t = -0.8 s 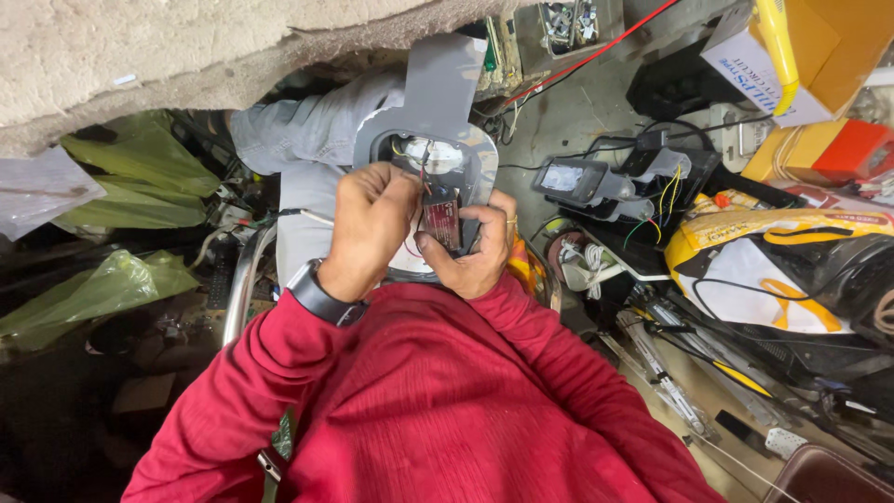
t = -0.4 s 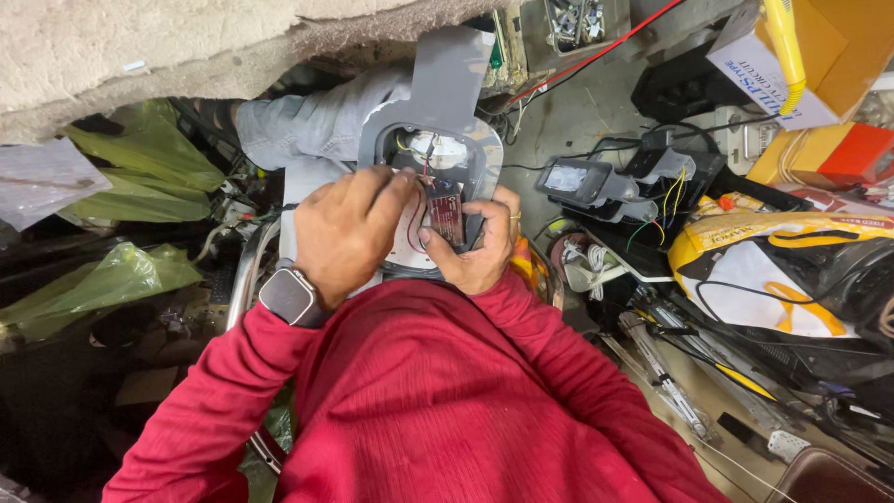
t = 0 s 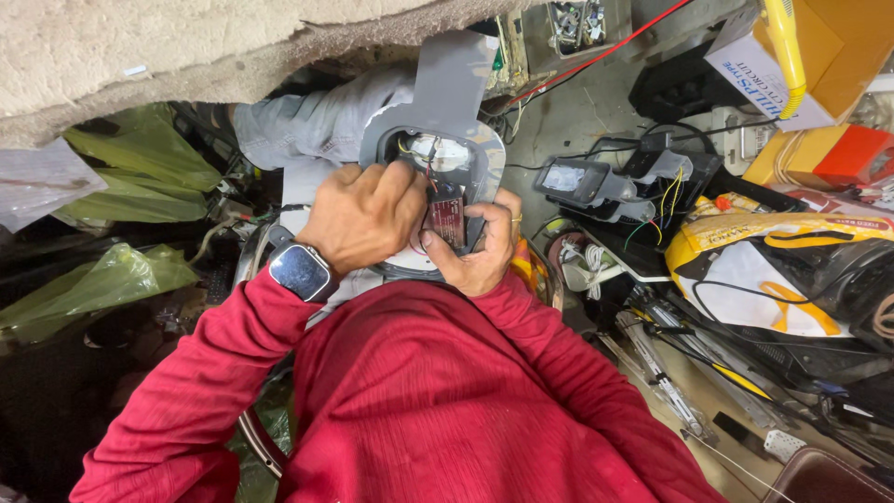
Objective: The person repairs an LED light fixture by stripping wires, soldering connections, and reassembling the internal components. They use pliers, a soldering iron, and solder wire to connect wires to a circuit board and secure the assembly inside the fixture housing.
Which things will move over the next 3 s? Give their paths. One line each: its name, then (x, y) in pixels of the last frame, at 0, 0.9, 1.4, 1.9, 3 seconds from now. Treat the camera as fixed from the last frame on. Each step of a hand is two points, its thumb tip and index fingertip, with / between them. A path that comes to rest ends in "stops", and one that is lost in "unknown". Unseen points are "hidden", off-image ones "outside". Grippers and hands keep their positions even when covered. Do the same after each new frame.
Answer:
left hand: (417, 196)/(419, 178) (413, 202)/(425, 177) (433, 176)/(431, 196) (408, 206)/(425, 181) (405, 191)/(401, 183)
right hand: (428, 234)/(466, 211) (430, 233)/(470, 208) (432, 232)/(476, 206) (429, 233)/(469, 209) (448, 224)/(493, 197)

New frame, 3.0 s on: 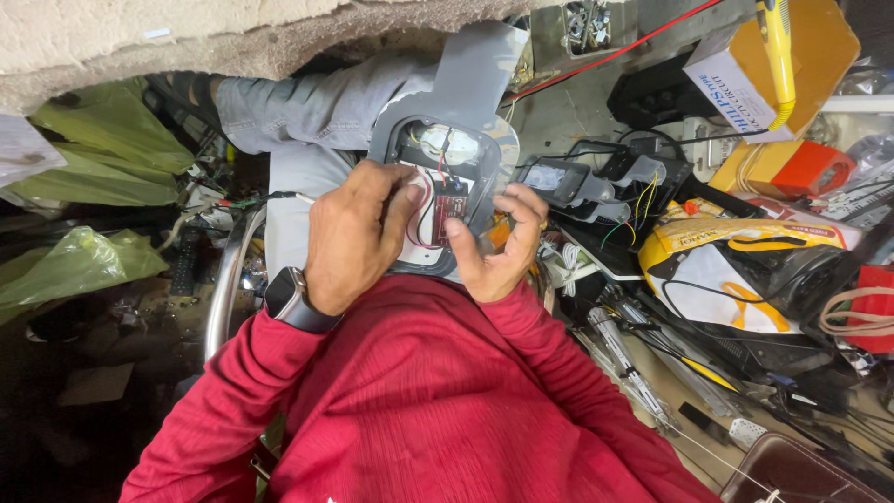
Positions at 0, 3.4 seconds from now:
grey LED light fixture housing: (446, 156) (339, 164)
small red circuit board with wires: (450, 212) (360, 203)
yellow soldering iron: (777, 53) outside
left hand: (415, 188)/(410, 179) outside
right hand: (450, 224)/(496, 200) outside

